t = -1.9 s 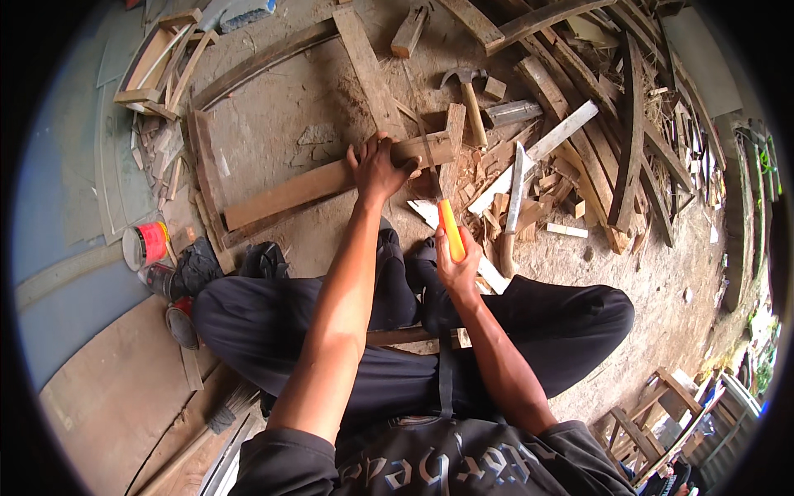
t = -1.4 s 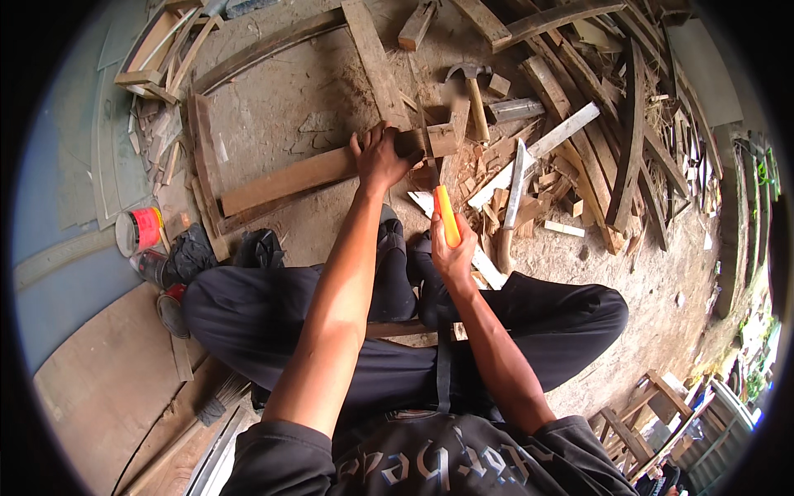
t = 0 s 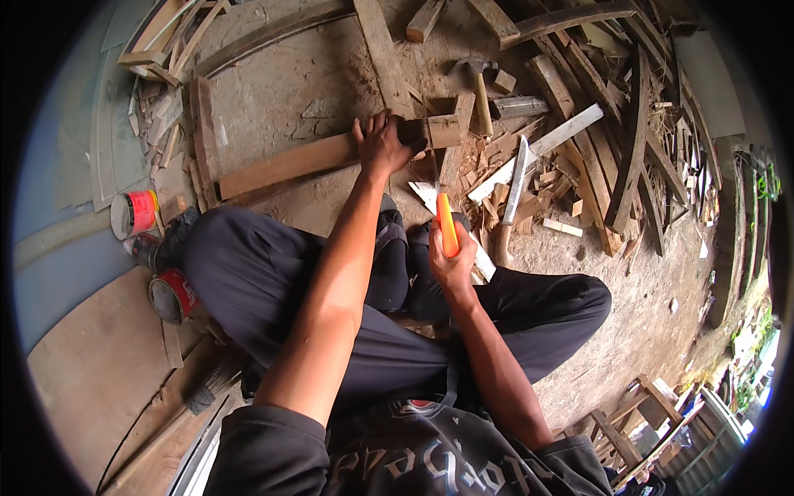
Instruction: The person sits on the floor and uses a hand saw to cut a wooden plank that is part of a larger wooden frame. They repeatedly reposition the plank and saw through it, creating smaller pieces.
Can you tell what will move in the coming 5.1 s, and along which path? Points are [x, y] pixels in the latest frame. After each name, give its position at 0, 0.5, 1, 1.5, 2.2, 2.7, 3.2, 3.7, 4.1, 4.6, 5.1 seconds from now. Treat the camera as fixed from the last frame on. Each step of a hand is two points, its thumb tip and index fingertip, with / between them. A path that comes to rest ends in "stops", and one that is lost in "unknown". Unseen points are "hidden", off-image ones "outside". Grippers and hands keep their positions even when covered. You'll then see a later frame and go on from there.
hand saw with orange handle: [438, 184] [444, 195] [443, 192] [443, 186] [441, 186] [445, 186] [440, 186] [443, 181] [441, 165] [447, 195] [442, 165]
right hand: [436, 224]/[442, 234] [442, 241]/[446, 250] [443, 233]/[443, 236] [439, 226]/[445, 237] [441, 229]/[441, 234] [445, 226]/[444, 227] [440, 225]/[441, 233] [443, 223]/[445, 231] [442, 214]/[443, 215] [444, 235]/[444, 241] [443, 212]/[442, 216]

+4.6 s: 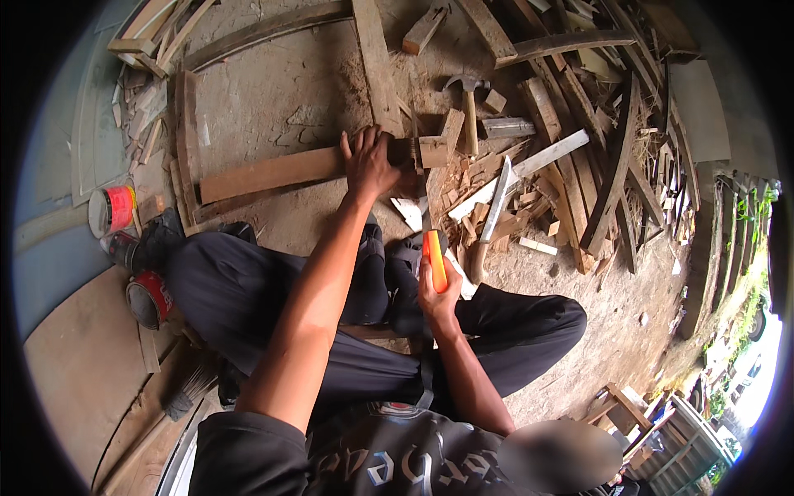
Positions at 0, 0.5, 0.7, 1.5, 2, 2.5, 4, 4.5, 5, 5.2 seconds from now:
hand saw with orange handle: [428, 217] [426, 188] [426, 220] [428, 204] [430, 178] [430, 235] [499, 239] [445, 205] [432, 193] [431, 198]
left hand: [410, 163]/[381, 129] [412, 162]/[387, 131] [409, 163]/[386, 136] [393, 148]/[388, 143] [395, 153]/[391, 145] [390, 149]/[387, 144] [390, 169]/[388, 137] [408, 154]/[394, 131] [414, 144]/[393, 136] [414, 143]/[394, 136]
right hand: [423, 257]/[423, 261] [424, 234]/[423, 237] [422, 254]/[422, 251] [425, 243]/[424, 243] [431, 228]/[427, 229] [427, 268]/[425, 271] [486, 290]/[486, 290] [443, 256]/[445, 254] [435, 242]/[436, 234] [432, 247]/[431, 245]

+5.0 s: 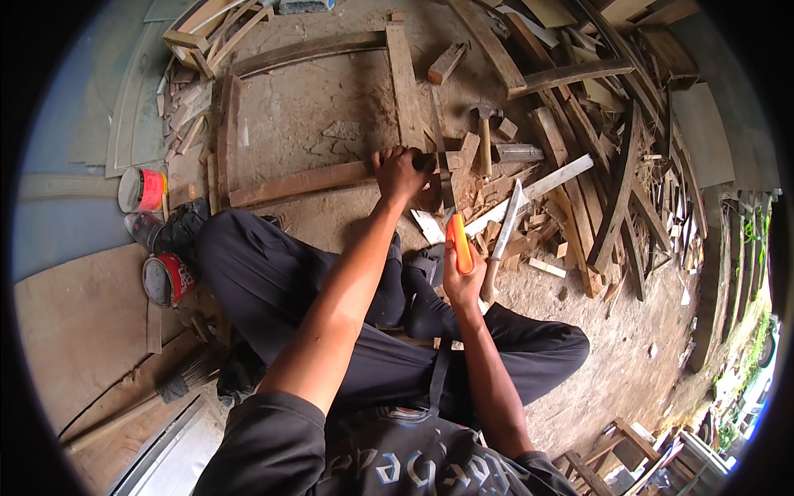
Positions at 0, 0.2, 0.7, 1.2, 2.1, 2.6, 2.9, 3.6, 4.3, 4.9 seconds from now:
hand saw with orange handle: [449, 200] [447, 204] [446, 212] [447, 228] [445, 217] [446, 225] [450, 238] [478, 214] [458, 222] [448, 192]
right hand: [449, 244]/[451, 238] [447, 249]/[446, 248] [445, 254]/[445, 258] [444, 270]/[446, 272] [443, 264]/[444, 267] [447, 265]/[446, 266] [451, 278]/[448, 281] [474, 264]/[470, 268] [461, 270]/[460, 275] [450, 234]/[454, 237]

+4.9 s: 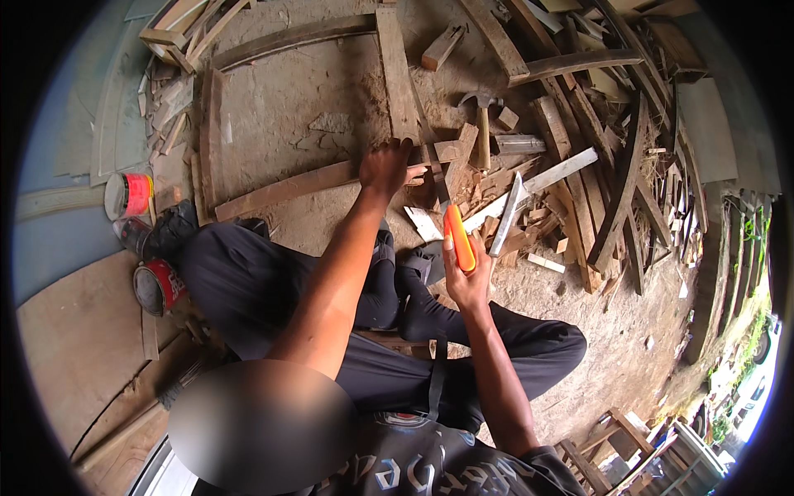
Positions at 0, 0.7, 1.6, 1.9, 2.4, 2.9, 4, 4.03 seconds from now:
hand saw with orange handle: [444, 193] [448, 230] [447, 205] [451, 237] [442, 166] [454, 237] [453, 249] [458, 260]
left hand: [423, 169]/[403, 148] [419, 168]/[404, 151] [406, 167]/[410, 151] [406, 164]/[407, 147] [407, 168]/[408, 153] [416, 170]/[402, 151] [404, 173]/[408, 156] [403, 170]/[409, 154]
right hand: [446, 240]/[450, 241] [449, 277]/[450, 278] [451, 262]/[450, 260] [452, 276]/[450, 272] [448, 233]/[444, 236] [458, 278]/[458, 264] [457, 273]/[454, 269] [463, 292]/[459, 282]

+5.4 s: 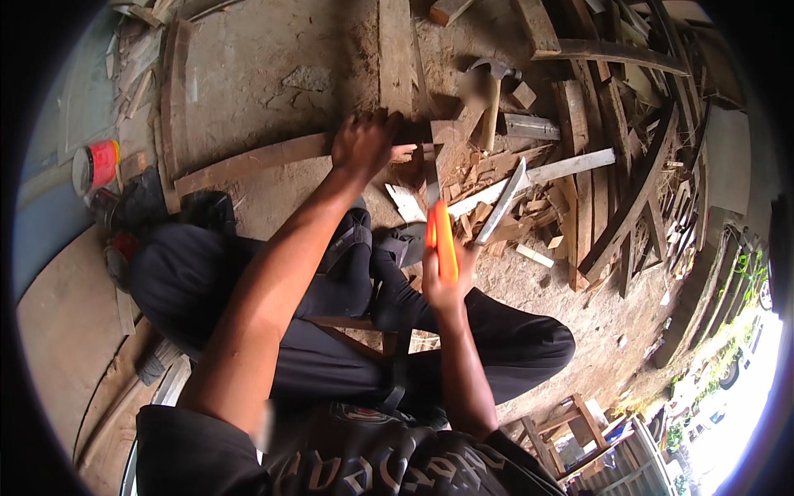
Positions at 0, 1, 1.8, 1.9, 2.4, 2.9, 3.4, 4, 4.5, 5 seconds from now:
hand saw with orange handle: [432, 185] [501, 268] [450, 303] [447, 303] [451, 308] [436, 339] [448, 332] [452, 284] [455, 248] [470, 259]
long brown wooden plank: [314, 146] [327, 132] [322, 115] [322, 117] [309, 125] [318, 122] [306, 130] [312, 144] [322, 151] [321, 150]
left hand: [408, 149]/[391, 117] [417, 139]/[410, 105] [381, 125]/[385, 82] [384, 129]/[386, 84] [369, 140]/[371, 94] [352, 118]/[356, 95] [371, 120]/[353, 90] [368, 93]/[354, 97] [366, 112]/[356, 119] [364, 109]/[357, 119]
right hand: [429, 262]/[427, 258] [473, 327]/[466, 326] [434, 352]/[435, 349] [429, 352]/[429, 348] [426, 358]/[422, 357] [408, 385]/[406, 379] [419, 385]/[420, 379] [435, 352]/[443, 366] [445, 352]/[460, 374] [463, 338]/[467, 358]

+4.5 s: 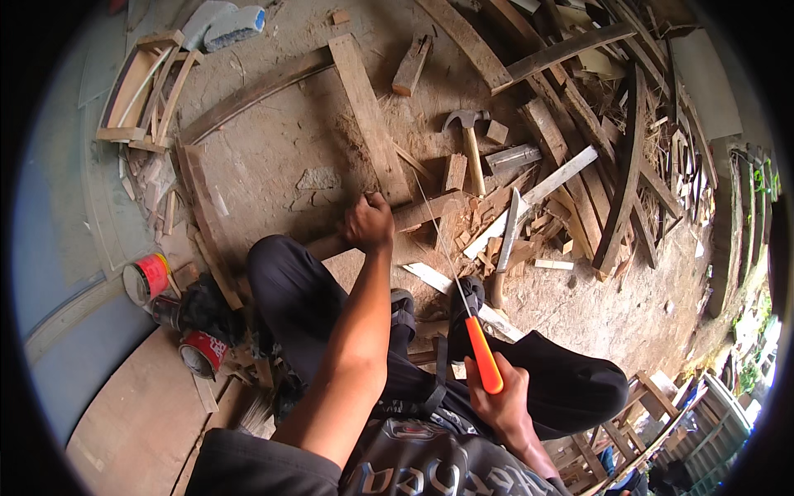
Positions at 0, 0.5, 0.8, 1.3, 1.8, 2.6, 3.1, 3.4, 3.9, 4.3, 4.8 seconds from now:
hand saw with orange handle: [463, 298] [478, 300] [462, 308] [468, 304] [451, 250] [452, 249] [473, 296] [458, 256] [476, 312] [466, 278] [457, 255]
long brown wooden plank: [349, 237] [348, 237] [347, 234] [349, 233] [351, 235] [356, 238] [355, 239] [355, 238] [352, 240] [351, 249] [352, 253]
left hand: [373, 196]/[368, 202] [371, 195]/[368, 203] [373, 189]/[370, 198] [396, 185]/[380, 203] [399, 193]/[385, 207] [396, 202]/[384, 214] [395, 201]/[384, 214] [393, 201]/[386, 215] [391, 204]/[383, 213] [397, 216]/[386, 222] [401, 223]/[388, 223]
right hand: [472, 372]/[487, 386] [485, 360]/[493, 373] [465, 366]/[478, 378] [470, 377]/[485, 358] [458, 322]/[471, 320] [471, 316]/[475, 328] [483, 347]/[487, 349] [474, 326]/[480, 328] [484, 361]/[487, 361] [482, 331]/[485, 337] [474, 334]/[479, 334]

